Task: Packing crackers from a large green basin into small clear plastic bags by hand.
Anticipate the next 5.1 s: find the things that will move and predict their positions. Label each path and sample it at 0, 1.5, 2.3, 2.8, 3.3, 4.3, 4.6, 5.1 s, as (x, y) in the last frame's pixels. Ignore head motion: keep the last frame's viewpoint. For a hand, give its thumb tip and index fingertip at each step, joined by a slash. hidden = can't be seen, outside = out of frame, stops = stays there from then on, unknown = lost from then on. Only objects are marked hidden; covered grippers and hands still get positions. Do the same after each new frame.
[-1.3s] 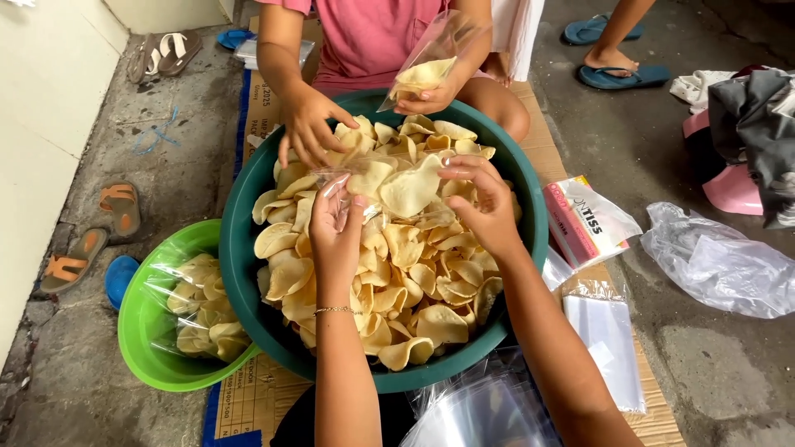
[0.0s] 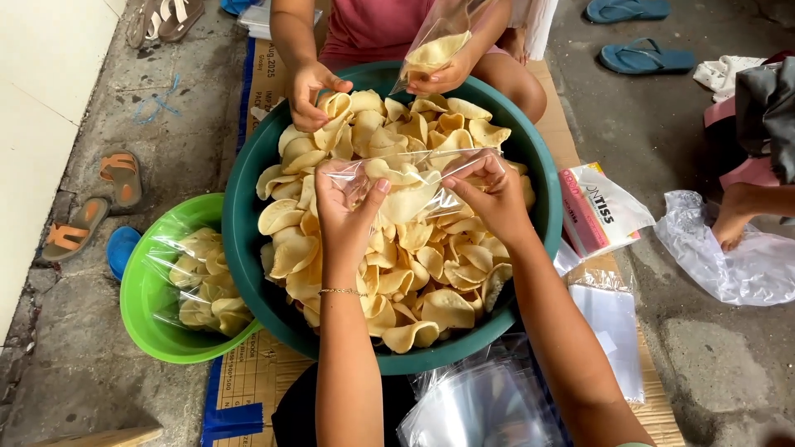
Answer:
clear plastic bag: (407, 184) (397, 170) (400, 149) (406, 146) (402, 145) (405, 173) (408, 173) (412, 173)
round pale cracker: (407, 192) (407, 186) (411, 171) (410, 169) (385, 165) hidden hidden hidden
left hand: (386, 183)/(352, 161) (393, 186)/(333, 147) (341, 171)/(323, 149) (350, 170)/(350, 169) (373, 176)/(350, 156) (415, 193)/(390, 149) (417, 195)/(403, 156) (426, 187)/(408, 154)
right hand: (442, 183)/(455, 179) (444, 176)/(455, 169) (461, 163)/(459, 157) (450, 174)/(464, 171) (441, 171)/(456, 168) (419, 189)/(418, 167) (418, 193)/(418, 170) (426, 186)/(434, 179)

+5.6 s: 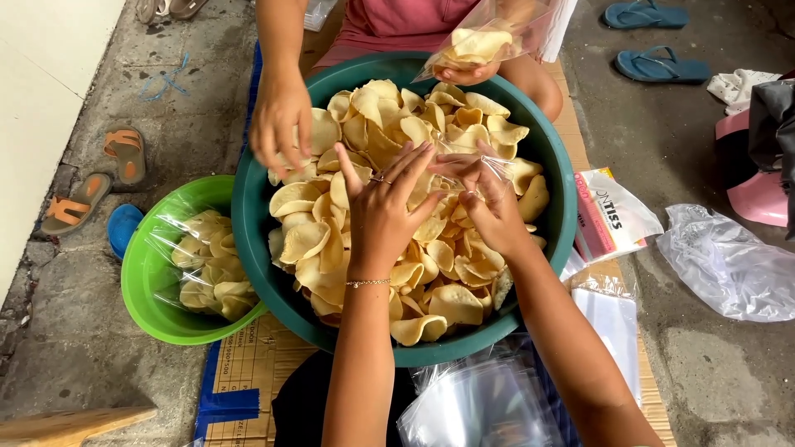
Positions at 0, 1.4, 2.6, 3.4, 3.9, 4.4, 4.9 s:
clear plastic bag: (445, 176) (473, 223) (275, 137) (303, 136) (313, 137) (330, 134) (380, 125)
round pale cracker: hidden (454, 252) (333, 166) (361, 166) (369, 169) (379, 170) (408, 169)
left hand: (446, 191)/(435, 144) (461, 255)/(451, 176) (314, 211)/(268, 126) (353, 206)/(300, 118) (356, 205)/(317, 119) (372, 205)/(318, 119) (410, 191)/(342, 122)
right hand: (455, 186)/(465, 193) (558, 154)/(543, 166) (421, 223)/(421, 200) (433, 228)/(429, 213) (454, 204)/(454, 179) (476, 172)/(490, 159) (480, 169)/(479, 168)

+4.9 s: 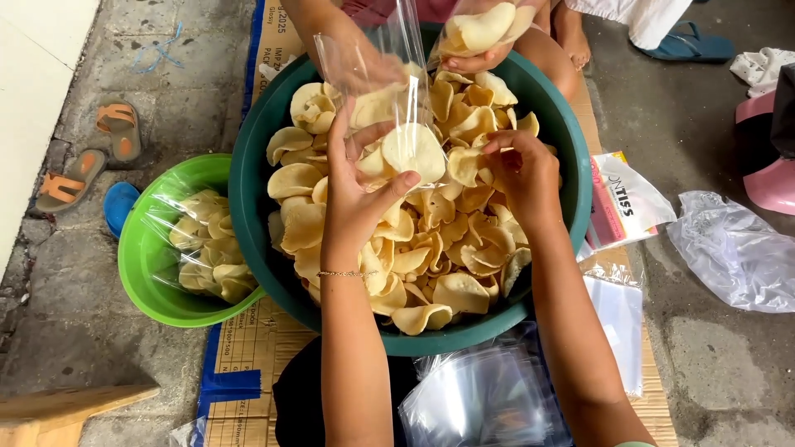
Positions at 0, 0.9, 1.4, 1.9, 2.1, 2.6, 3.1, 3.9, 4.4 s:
clear plastic bag: (385, 106) (397, 144) (356, 149) (349, 145) (351, 143) (375, 145) (382, 139) (379, 145) (451, 191)
round pale cracker: (414, 153) (405, 173) (398, 189) (390, 181) (391, 180) (407, 179) (408, 177) (409, 180) (415, 216)
left hand: (416, 176)/(344, 101) (425, 199)/(345, 142) (390, 191)/(337, 154) (370, 191)/(341, 160) (369, 189)/(344, 153) (410, 208)/(352, 144) (420, 211)/(357, 143) (428, 217)/(368, 150) (442, 233)/(422, 173)
right hand: (489, 153)/(488, 152) (464, 179)/(466, 175) (464, 185)/(460, 180) (463, 193)/(462, 191) (461, 203)/(456, 191) (470, 268)/(473, 244) (487, 228)/(496, 215) (443, 302)/(442, 297) (639, 211)/(631, 183)

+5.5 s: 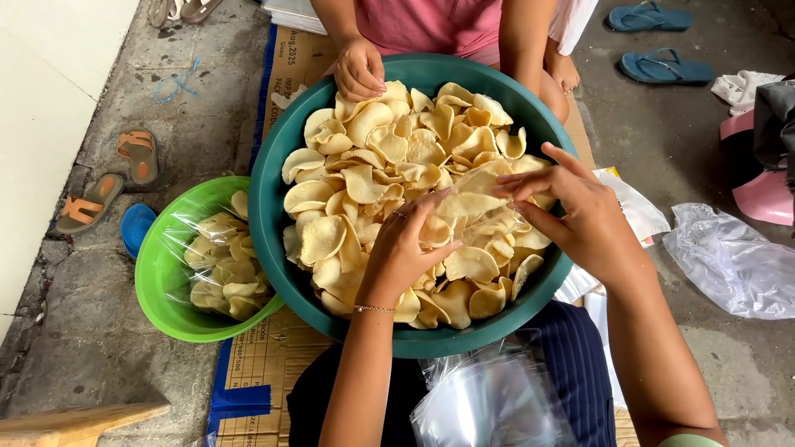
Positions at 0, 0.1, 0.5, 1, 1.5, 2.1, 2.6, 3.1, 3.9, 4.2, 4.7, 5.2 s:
clear plastic bag: (462, 211) (463, 207) (459, 193) (408, 172) (348, 162) (353, 158) (355, 158) (359, 157) (355, 154) (358, 155) (353, 146) (389, 169)
round pale cracker: (434, 231) (434, 229) (432, 225) (424, 193) (378, 191) (385, 194) (388, 193) (392, 195) (389, 193) (390, 195) (387, 190) (416, 209)
oblong pale cracker: (472, 202) (470, 198) (454, 187) (396, 170) (335, 150) (342, 149) (345, 149) (354, 147) (351, 146) (353, 147) (347, 144) (386, 164)
large notched pale cracker: hidden hidden hidden hidden hidden hidden hidden hidden hidden hidden (424, 229) (506, 171)
left hand: (456, 242)/(445, 188) (455, 244)/(442, 186) (463, 247)/(430, 176) (424, 213)/(374, 161) (352, 200)/(321, 175) (357, 206)/(328, 177) (359, 209)/(333, 178) (366, 205)/(335, 170) (364, 204)/(330, 168) (363, 206)/(329, 169) (370, 204)/(324, 163) (397, 219)/(365, 166)
right hand: (516, 208)/(525, 202) (514, 204)/(516, 196) (484, 220)/(490, 187) (523, 176)/(538, 153) (486, 268)/(483, 243) (497, 257)/(496, 244) (431, 276)/(420, 261) (474, 272)/(462, 252) (412, 275)/(408, 264) (407, 268)/(399, 251) (442, 251)/(430, 237) (521, 211)/(529, 156)

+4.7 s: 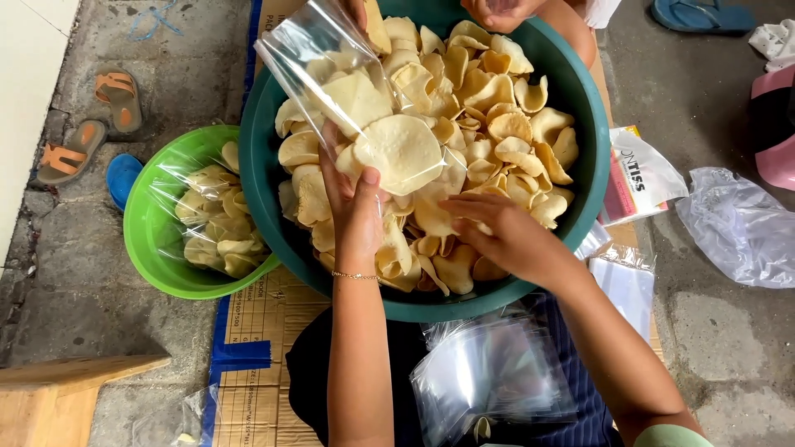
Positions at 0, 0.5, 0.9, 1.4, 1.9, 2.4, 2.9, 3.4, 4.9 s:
clear plastic bag: (360, 102) (402, 130) (492, 228) (493, 230) (475, 226) (465, 204) (466, 195) (455, 187) (456, 213)
round pale cracker: (399, 154) (431, 177) (465, 276) (466, 275) (452, 257) (450, 242) (451, 237) (446, 223) (448, 252)
oblong pale cracker: (354, 99) (398, 125) (493, 218) (491, 218) hidden hidden hidden hidden hidden
large notched pale cracker: (437, 199) (533, 135) (610, 103) (558, 178) (522, 183) (505, 151) (479, 164) (461, 162) (458, 203)
left hand: (380, 171)/(327, 122) (410, 188)/(373, 126) (461, 240)/(469, 181) (464, 237)/(480, 200) (453, 222)/(453, 210) (446, 200)/(441, 181) (441, 198)/(435, 166) (429, 188)/(418, 154) (432, 197)/(439, 161)
right hand: (456, 224)/(443, 208) (548, 181)/(562, 118) (642, 113)/(681, 89) (578, 145)/(575, 130) (532, 144)/(524, 133) (507, 112)/(502, 103) (480, 126)/(479, 118) (466, 127)/(466, 115) (462, 162)/(494, 174)

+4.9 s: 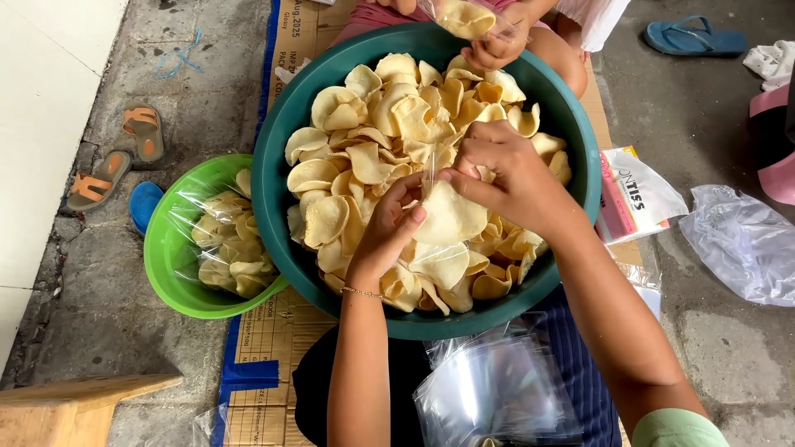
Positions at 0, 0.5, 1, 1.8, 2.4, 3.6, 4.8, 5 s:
clear plastic bag: (445, 223) (443, 216) (437, 221) (433, 224) (378, 197) (212, 237) (167, 236) (180, 241)
round pale cracker: (440, 262) (440, 252) (435, 250) (431, 253) (423, 211) (269, 178) hidden hidden
large notched pale cracker: (447, 215) (446, 207) (441, 219) (436, 221) (380, 197) (218, 226) (153, 231) (167, 239)
left hand: (421, 209)/(431, 176) (423, 203)/(430, 185) (427, 209)/(420, 179) (416, 208)/(419, 183) (356, 204)/(358, 166) (241, 274)/(175, 253) (153, 228)/(122, 237) (172, 237)/(141, 248)
right hand: (448, 176)/(478, 186) (439, 173)/(455, 171) (425, 176)/(450, 179) (434, 186)/(444, 187) (512, 228)/(519, 193) (471, 215)/(498, 187) (480, 212)/(499, 181) (479, 211)/(494, 180)

